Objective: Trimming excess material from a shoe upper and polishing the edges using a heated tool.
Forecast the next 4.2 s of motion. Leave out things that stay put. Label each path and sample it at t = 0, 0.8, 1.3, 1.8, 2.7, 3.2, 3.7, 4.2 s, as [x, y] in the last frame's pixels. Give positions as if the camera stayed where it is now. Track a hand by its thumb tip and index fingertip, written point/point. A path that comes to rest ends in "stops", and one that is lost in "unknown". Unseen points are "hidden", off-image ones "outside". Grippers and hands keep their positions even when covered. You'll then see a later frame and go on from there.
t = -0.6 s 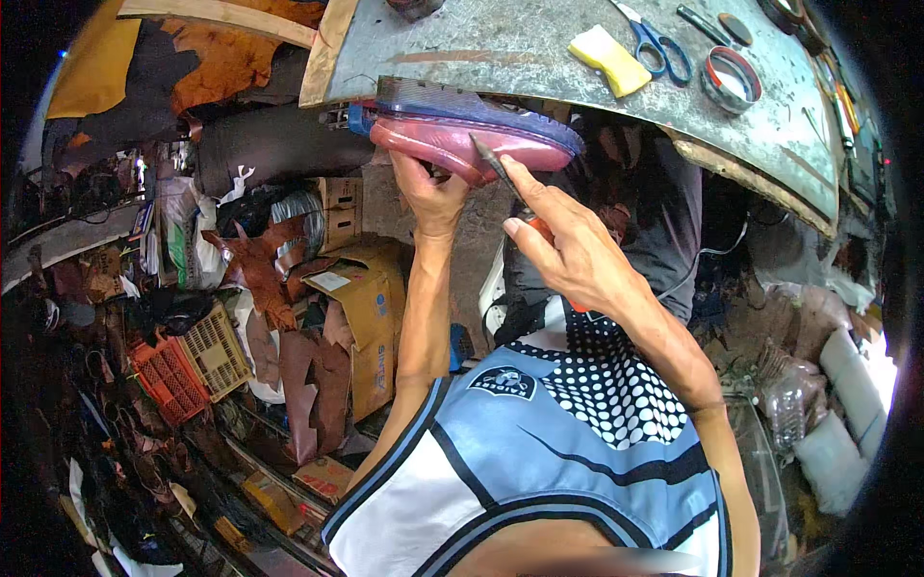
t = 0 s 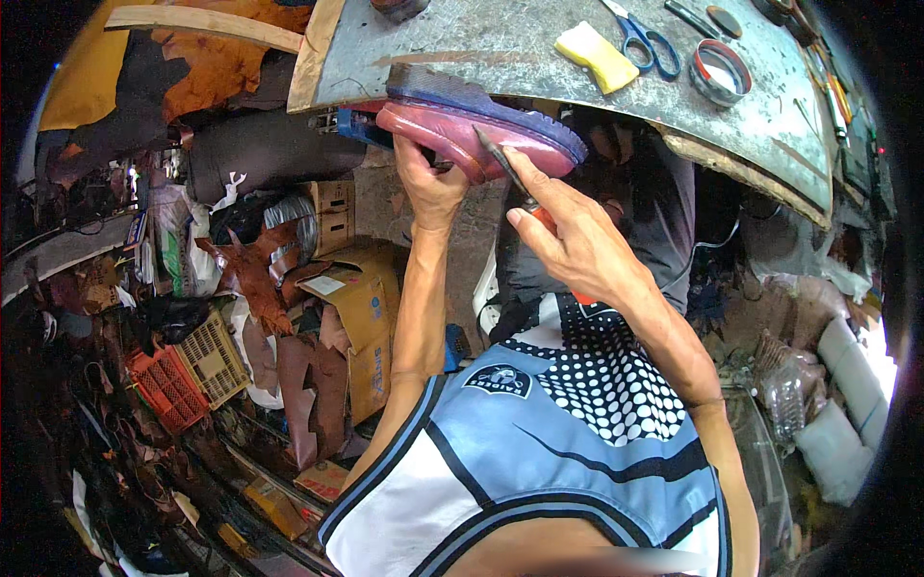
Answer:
orange-handled heated iron tool: [534, 209] [531, 206] [525, 206] [517, 206] [514, 206] [514, 199] stops
right hand: [518, 217]/[515, 148] [512, 215]/[509, 146] [509, 218]/[505, 143] [503, 218]/[496, 142] [499, 218]/[494, 141] [502, 210]/[491, 134] stops

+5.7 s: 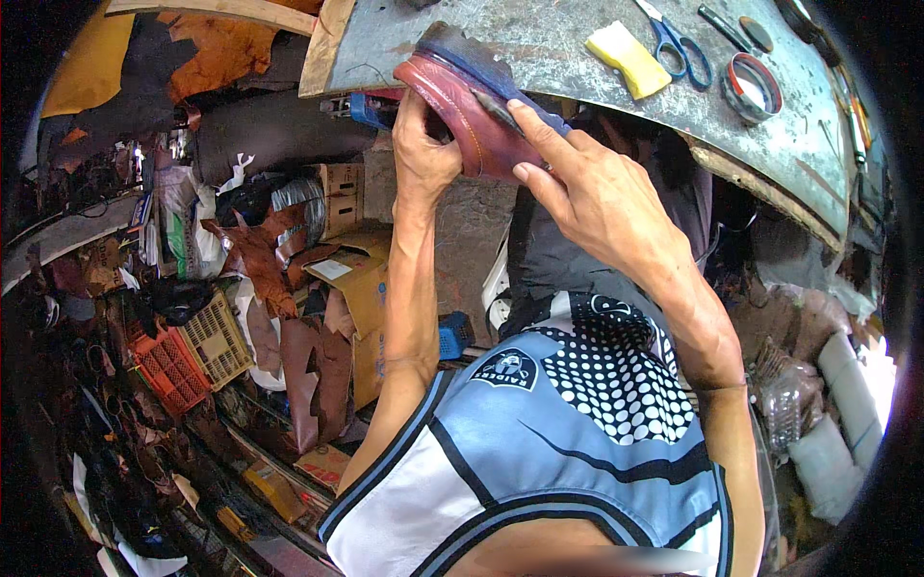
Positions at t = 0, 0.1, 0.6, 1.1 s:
reddish leather shoe with dark blue sole: [484, 108] [483, 109] [494, 113] [526, 137]
orange-handled heated iron tool: [502, 115] [502, 117] [501, 125] [518, 168]
left hand: [487, 118]/[453, 80] [487, 118]/[453, 80] [487, 124]/[467, 98] [446, 137]/[489, 120]
right hand: [528, 175]/[522, 110] [529, 176]/[524, 111] [528, 183]/[520, 114] [549, 228]/[541, 158]

